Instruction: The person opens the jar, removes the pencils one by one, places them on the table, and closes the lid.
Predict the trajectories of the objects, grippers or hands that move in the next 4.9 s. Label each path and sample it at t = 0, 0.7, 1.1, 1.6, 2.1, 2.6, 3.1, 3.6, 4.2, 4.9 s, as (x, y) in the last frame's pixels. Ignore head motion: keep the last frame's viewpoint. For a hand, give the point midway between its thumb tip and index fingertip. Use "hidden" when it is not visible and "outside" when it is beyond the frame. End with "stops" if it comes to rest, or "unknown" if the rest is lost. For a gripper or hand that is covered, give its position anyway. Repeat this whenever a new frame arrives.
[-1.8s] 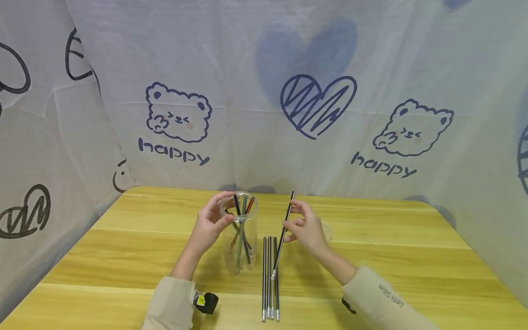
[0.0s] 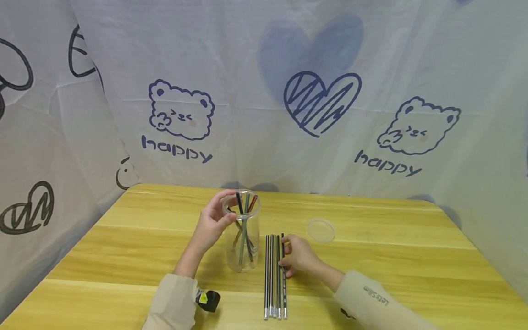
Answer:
teal pencil: (243, 232) (243, 232) (243, 232) (243, 232) (243, 232) (243, 232) (243, 232) (243, 233) (243, 220) (258, 196)
right hand: (278, 248) (277, 247) (276, 231) (275, 208) (260, 195) (248, 192) (244, 196) (243, 200) (252, 182) (271, 164)

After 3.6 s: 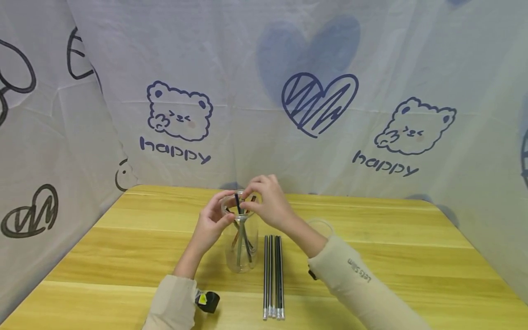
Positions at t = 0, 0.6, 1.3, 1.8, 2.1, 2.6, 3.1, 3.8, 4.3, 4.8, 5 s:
teal pencil: (242, 233) (242, 221) (256, 197) (266, 185) (274, 178) (280, 178) (291, 172) (296, 182) (291, 204) (288, 234) (289, 244)
right hand: (241, 200) (250, 182) (269, 164) (284, 161) (288, 156) (293, 155) (301, 155) (301, 167) (292, 186) (286, 211) (285, 220)

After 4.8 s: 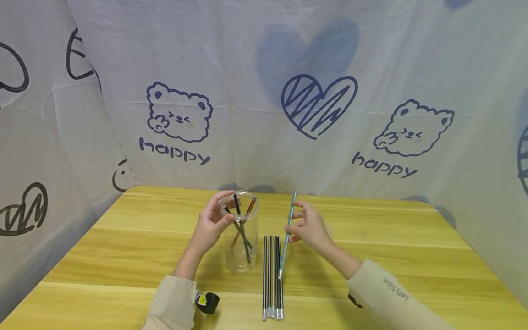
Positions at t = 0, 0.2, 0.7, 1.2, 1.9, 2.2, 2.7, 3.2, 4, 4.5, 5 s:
teal pencil: (288, 235) (289, 245) (288, 260) (287, 272) (285, 277) stops
right hand: (285, 212) (285, 221) (284, 234) (283, 245) (281, 253) (280, 248) (276, 228) (271, 205) (244, 197) (232, 203) (228, 210)

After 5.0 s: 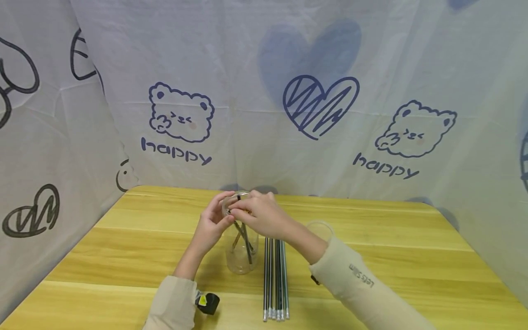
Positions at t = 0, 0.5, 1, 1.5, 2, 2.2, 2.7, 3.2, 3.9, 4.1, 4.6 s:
black pencil with silver lettering: (241, 231) (243, 231) (242, 231) (246, 227) (252, 214) (255, 207) (272, 183) (283, 172) (300, 170) (296, 181) (295, 199)
right hand: (230, 210) (233, 214) (234, 212) (244, 195) (258, 183) (265, 177) (282, 158) (289, 158) (300, 160) (298, 167) (296, 184)

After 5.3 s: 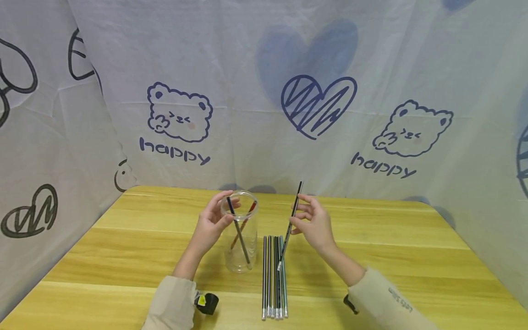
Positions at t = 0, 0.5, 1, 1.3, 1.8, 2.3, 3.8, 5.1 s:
black pencil with silver lettering: (290, 225) (290, 239) (289, 257) (290, 266) (289, 274) stops
right hand: (290, 204) (288, 217) (287, 232) (286, 240) (284, 249) (281, 252) (281, 236) (265, 193)

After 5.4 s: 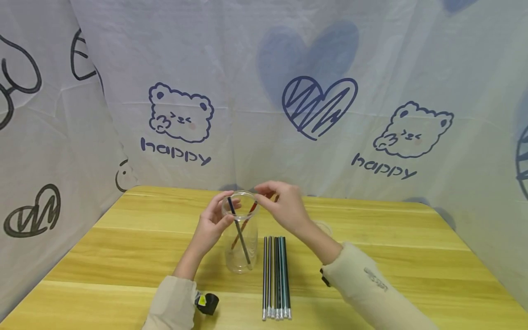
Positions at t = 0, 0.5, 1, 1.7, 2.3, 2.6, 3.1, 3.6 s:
dark navy pencil: (239, 233) (239, 233) (239, 233) (240, 232) (246, 229) (245, 217) (248, 201) (263, 188)
right hand: (253, 193) (235, 203) (229, 203) (230, 204) (239, 199) (244, 187) (255, 171) (270, 165)

